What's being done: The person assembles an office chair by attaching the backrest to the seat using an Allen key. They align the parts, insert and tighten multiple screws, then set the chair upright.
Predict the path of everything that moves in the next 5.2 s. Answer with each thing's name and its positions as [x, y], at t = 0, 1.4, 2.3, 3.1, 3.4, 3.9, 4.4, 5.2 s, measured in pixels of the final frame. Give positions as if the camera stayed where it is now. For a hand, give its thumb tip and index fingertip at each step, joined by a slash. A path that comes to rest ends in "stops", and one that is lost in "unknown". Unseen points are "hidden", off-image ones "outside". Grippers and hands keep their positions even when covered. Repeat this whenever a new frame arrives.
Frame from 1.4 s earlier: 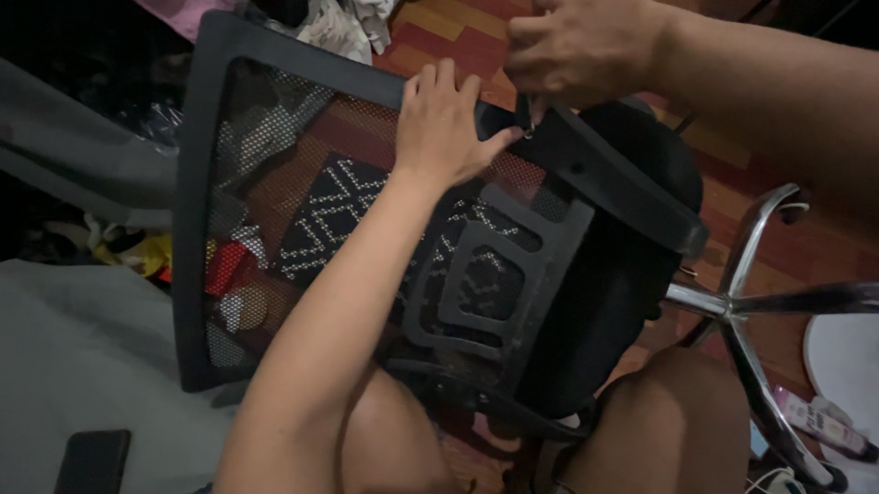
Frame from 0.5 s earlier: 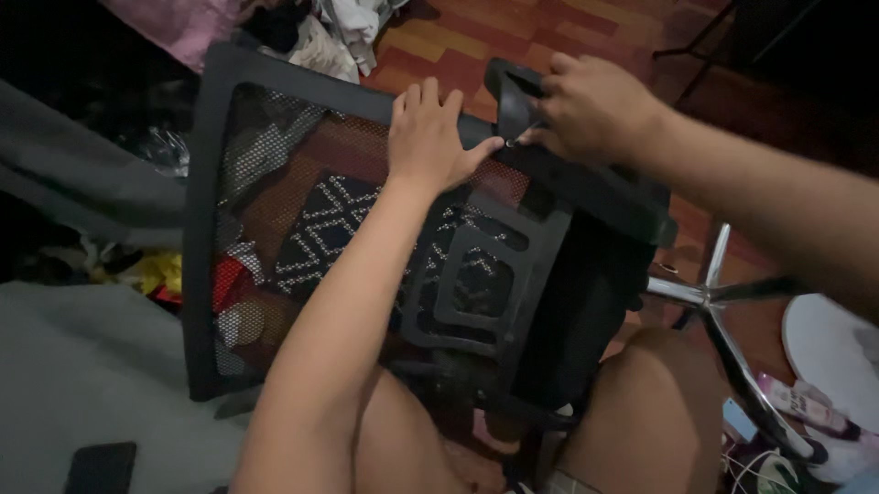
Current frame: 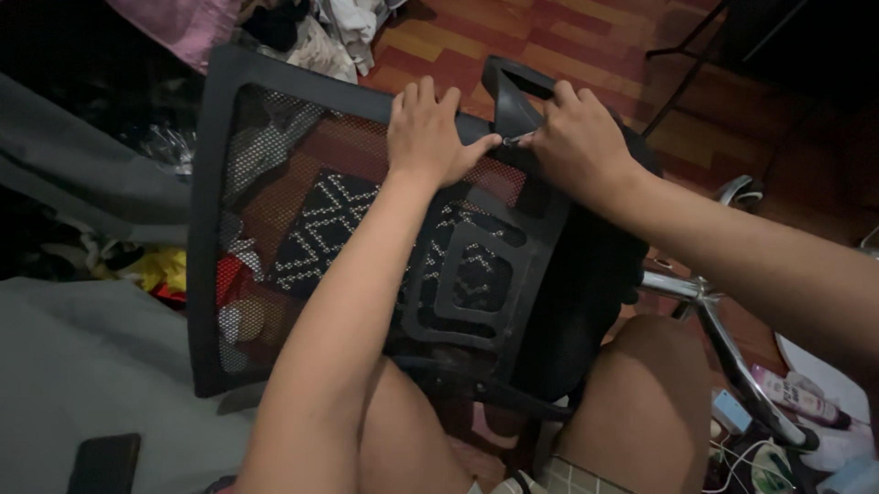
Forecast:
left hand: [497, 139]/[452, 95] [492, 137]/[452, 90] [492, 139]/[454, 93] [491, 135]/[454, 89] [507, 123]/[470, 123] [516, 141]/[504, 149] [513, 143]/[501, 151] [506, 162]/[492, 154]
right hand: [524, 149]/[554, 139] [521, 162]/[529, 165] [526, 158]/[534, 159] [527, 157]/[540, 157] [525, 157]/[538, 154] [523, 149]/[534, 161] [527, 169]/[534, 168] [517, 200]/[513, 194]

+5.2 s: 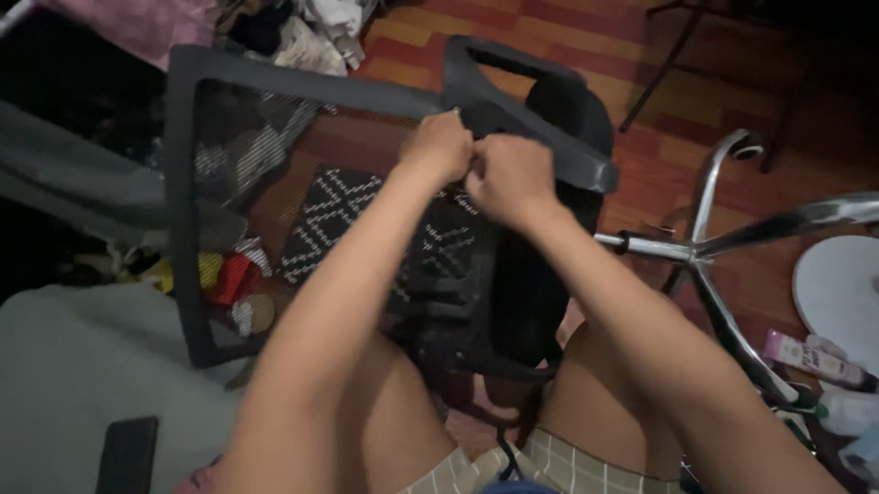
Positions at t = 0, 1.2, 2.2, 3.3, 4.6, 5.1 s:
black mesh office chair: [467, 240] [473, 239] [475, 244] [466, 247] [463, 225] [470, 221]
silver Allen key: hidden [440, 130] [428, 121] [460, 67] hidden hidden
left hand: [468, 137]/[457, 131] [441, 142]/[430, 126] [424, 122]/[415, 92] [431, 114]/[417, 86] [360, 258]/[340, 259] [346, 273]/[315, 319]
right hand: [474, 172]/[472, 167] [455, 120]/[450, 100] [438, 127]/[475, 120] [461, 75]/[476, 93] [509, 69]/[511, 58] [483, 74]/[517, 51]

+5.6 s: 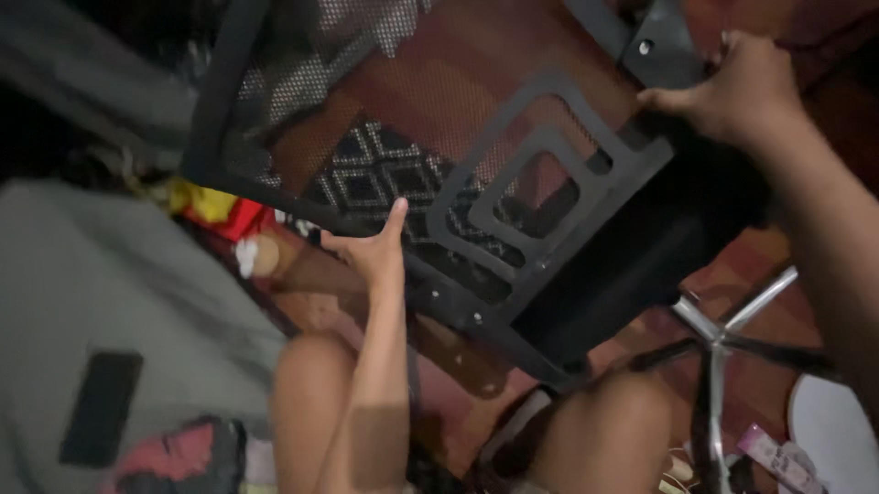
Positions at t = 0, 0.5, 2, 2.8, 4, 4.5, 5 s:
black mesh office chair: [570, 206] [574, 185] [580, 155] [578, 150] [547, 151] [539, 137] [551, 150]
left hand: [400, 202]/[321, 224] [399, 98]/[329, 130] [451, 26]/[378, 25] [497, 262]/[496, 216] [461, 274]/[457, 239] [454, 272]/[451, 232] [498, 249]/[496, 210]
right hand: [650, 105]/[714, 74] [693, 72]/[754, 62] [724, 139]/[770, 146] [777, 100]/[772, 93] [696, 233]/[782, 204] [660, 281]/[701, 260] [721, 279]/[693, 257]

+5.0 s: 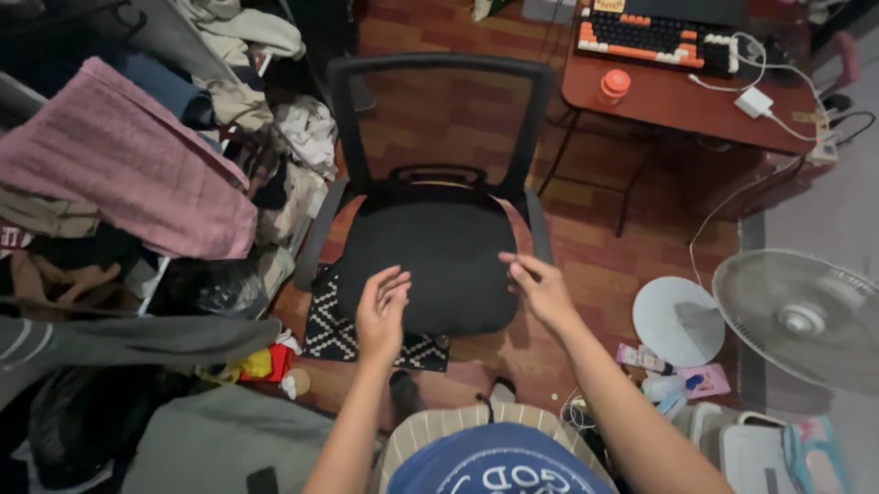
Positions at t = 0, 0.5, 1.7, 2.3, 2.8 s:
silver Allen key: hidden [445, 266] [458, 288] stops
left hand: [401, 289]/[396, 270] [383, 289]/[376, 273] [415, 277]/[413, 252] [404, 278]/[401, 250] [400, 284]/[396, 251]
right hand: [513, 266]/[502, 259] [450, 269]/[448, 268] [570, 255]/[557, 227] [556, 253]/[542, 225] [562, 254]/[550, 223]

